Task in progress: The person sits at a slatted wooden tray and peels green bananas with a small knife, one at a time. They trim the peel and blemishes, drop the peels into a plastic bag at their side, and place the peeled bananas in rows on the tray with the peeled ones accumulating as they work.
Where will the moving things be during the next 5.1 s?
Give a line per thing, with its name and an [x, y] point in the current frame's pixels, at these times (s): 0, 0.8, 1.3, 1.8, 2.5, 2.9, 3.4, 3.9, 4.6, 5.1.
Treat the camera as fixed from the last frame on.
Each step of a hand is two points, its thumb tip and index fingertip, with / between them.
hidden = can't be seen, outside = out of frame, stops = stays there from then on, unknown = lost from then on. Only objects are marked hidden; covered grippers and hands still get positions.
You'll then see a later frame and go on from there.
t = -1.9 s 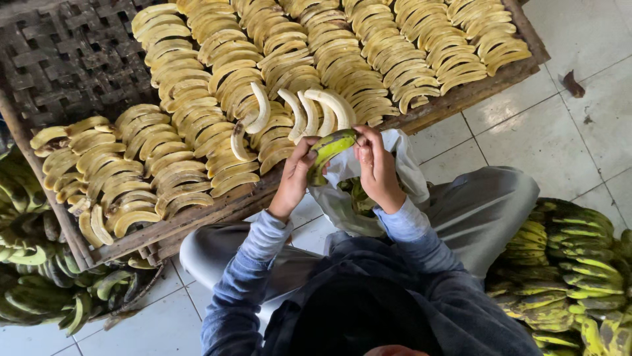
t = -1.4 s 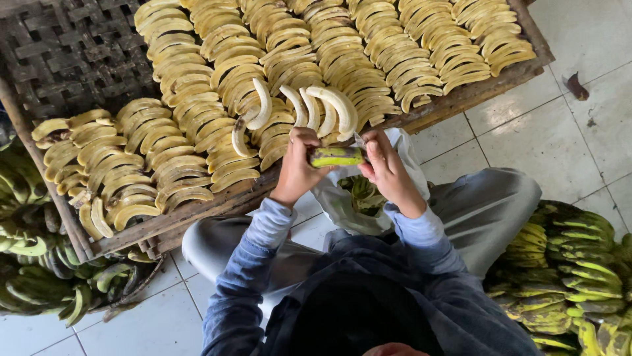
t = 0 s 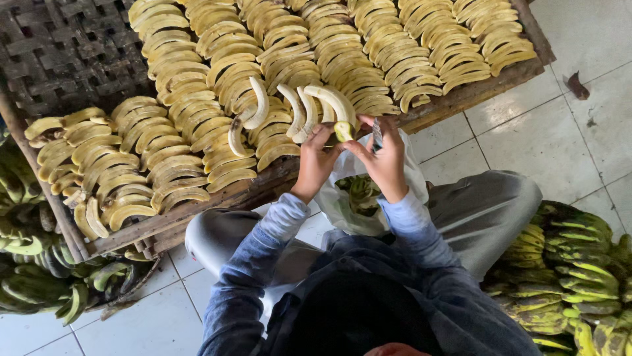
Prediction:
small knife with teal handle: [377, 134] [405, 171] [353, 142] [359, 129] [396, 168] [375, 135] [422, 177] [360, 158] [370, 169] [345, 161]
green-skinned banana: [343, 132] [301, 127] [308, 122] [315, 122] [311, 112] [329, 131] [292, 118] [300, 127] [298, 131] [292, 133]
strip of banana peel: hidden hidden hidden [335, 134] [375, 179] hidden hidden hidden hidden hidden
left hand: [348, 145]/[337, 130] [291, 129]/[298, 114] [306, 130]/[315, 111] [324, 137]/[316, 111] [311, 122]/[308, 110] [331, 138]/[337, 131] [279, 110]/[283, 95] [287, 124]/[289, 102] [284, 121]/[295, 98] [273, 132]/[287, 108]
right hand: [350, 143]/[364, 121] [394, 161]/[394, 165] [339, 133]/[341, 131] [345, 122]/[342, 127] [382, 167]/[387, 158] [344, 133]/[347, 120] [395, 162]/[396, 156] [332, 161]/[336, 144] [359, 171]/[361, 166] [322, 164]/[322, 159]

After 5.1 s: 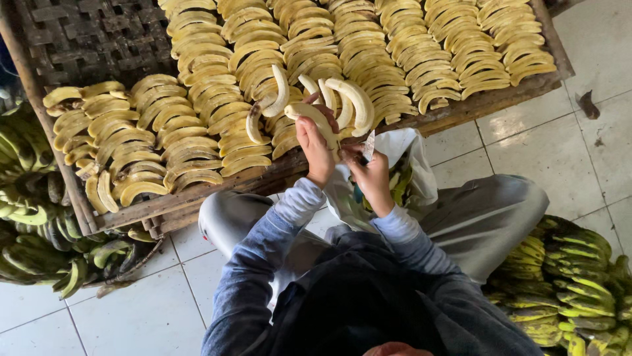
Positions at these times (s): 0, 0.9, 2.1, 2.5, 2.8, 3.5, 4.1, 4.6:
small knife with teal handle: [366, 153] [347, 148] [313, 155] [308, 158] [311, 161] hidden hidden [292, 93]
green-skinned banana: [318, 121] [298, 124] [274, 114] [267, 116] [266, 122] [267, 124] [283, 134] [288, 133]
left hand: [301, 116]/[316, 96] [279, 122]/[280, 98] [233, 97]/[236, 75] [225, 99]/[228, 77] [221, 103]/[230, 81] [223, 101]/[234, 81] [240, 102]/[256, 83] [253, 97]/[267, 84]
right hand: [344, 155]/[343, 150] [326, 145]/[324, 141] [320, 159]/[315, 138] [318, 163]/[311, 144] [315, 166]/[308, 144] [301, 148]/[287, 127] [296, 131]/[277, 110] [289, 112]/[267, 93]

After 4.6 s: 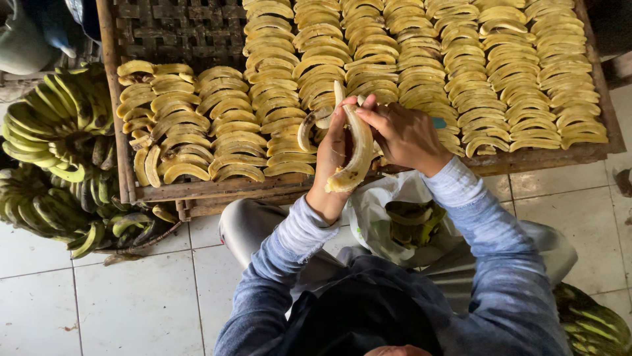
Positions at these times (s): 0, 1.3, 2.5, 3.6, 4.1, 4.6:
small knife with teal handle: [380, 115] hidden hidden outside outside hidden
green-skinned banana: [361, 150] [210, 90] [225, 79] outside outside hidden
left hand: [337, 110]/[354, 101] [195, 93]/[202, 79] [205, 70]/[212, 58] [192, 52]/[191, 53] [210, 66]/[207, 67] [230, 75]/[230, 75]
right hand: [368, 132]/[359, 110] [227, 75]/[222, 67] outside outside outside outside

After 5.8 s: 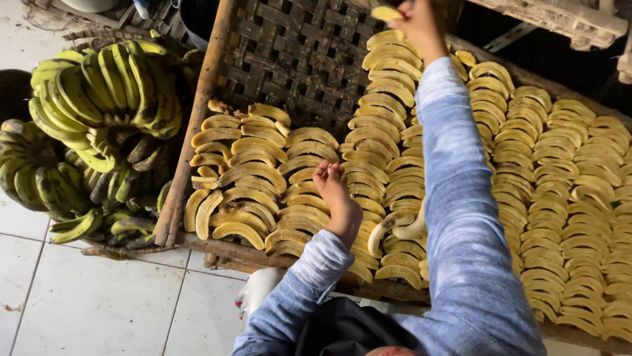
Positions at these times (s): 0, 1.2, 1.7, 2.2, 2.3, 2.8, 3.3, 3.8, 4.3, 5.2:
small knife with teal handle: hidden [246, 104] hidden hidden hidden [270, 111] [342, 174] [406, 231] [464, 283] [487, 345]
pale peeled banana: [414, 226] [414, 226] [414, 226] [414, 226] [414, 226] [414, 226] [414, 226] [414, 226] [438, 229] [450, 295]
yellow banana slice: [270, 112] [255, 118] [307, 80] [365, 38] [377, 29] [377, 29] hidden hidden hidden hidden
left hand: [331, 166]/[326, 160] [336, 171]/[328, 163] [333, 168]/[325, 161] [337, 170]/[328, 162] [338, 169]/[328, 162] [325, 165]/[313, 158] [329, 153]/[322, 149] [415, 199]/[407, 188] [424, 246]/[448, 227] [469, 298]/[459, 269]

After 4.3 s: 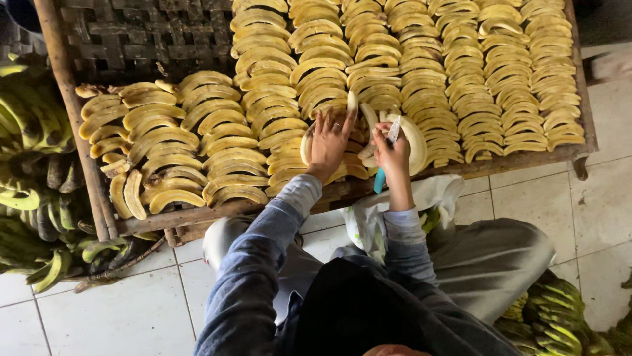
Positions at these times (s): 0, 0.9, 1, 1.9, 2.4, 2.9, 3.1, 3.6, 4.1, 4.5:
small knife with teal handle: [388, 148] [394, 179] [394, 192] [361, 189] [326, 188] [317, 185] [308, 173] [296, 132] [285, 92] [211, 117]
pale peeled banana: [350, 114] [340, 145] [324, 151] [294, 135] [285, 142] [291, 141] [293, 143] [302, 144] [277, 137] [208, 130]
left hand: [345, 135]/[353, 105] [341, 138]/[326, 118] [307, 137]/[294, 117] [261, 120]/[271, 108] [246, 132]/[249, 114] [258, 124]/[267, 115] [263, 121]/[272, 114] [276, 117]/[289, 116] [262, 103]/[280, 90] [186, 89]/[201, 66]
right hand: [373, 130]/[376, 127] [364, 170]/[374, 153] [371, 182]/[376, 163] [361, 188]/[361, 157] [340, 198]/[330, 174] [330, 192]/[324, 166] [325, 183]/[319, 156] [316, 159]/[305, 136] [295, 103]/[289, 70] [229, 131]/[210, 111]

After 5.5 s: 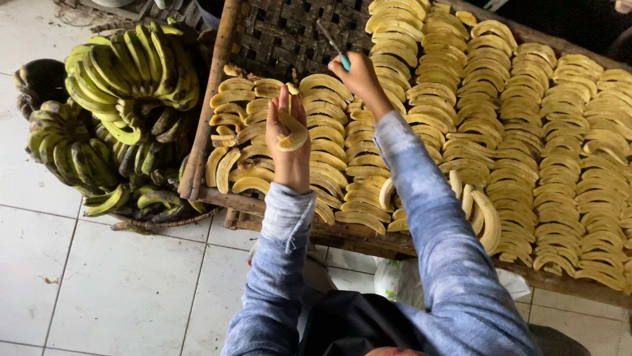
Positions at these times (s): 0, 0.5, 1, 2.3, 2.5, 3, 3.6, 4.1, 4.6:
small knife with teal handle: [335, 46] [332, 30] [318, 46] [430, 185] [465, 201] [397, 219] [384, 203] [381, 188] hidden
pale peeled banana: [295, 131] [333, 58] [325, 70] [334, 72] stops
peeled banana with dark tip: [386, 192] [386, 192] [386, 192] [424, 173] [431, 169] [369, 159] [367, 158] [375, 164] [380, 173]
left hand: [264, 100]/[276, 86] [275, 98]/[271, 97] [276, 103]/[271, 96] [380, 143]/[374, 142] [385, 150]/[396, 147] [345, 134]/[358, 122] [348, 131]/[360, 124] [364, 133]/[374, 132] [374, 140]/[385, 138]
right hand: [319, 63]/[324, 67] [317, 54]/[320, 45] [300, 60]/[299, 54] [418, 191]/[431, 180] [456, 195]/[443, 191] [402, 233]/[408, 204] [393, 221]/[397, 198] [391, 203]/[395, 178] [394, 189]/[398, 164]

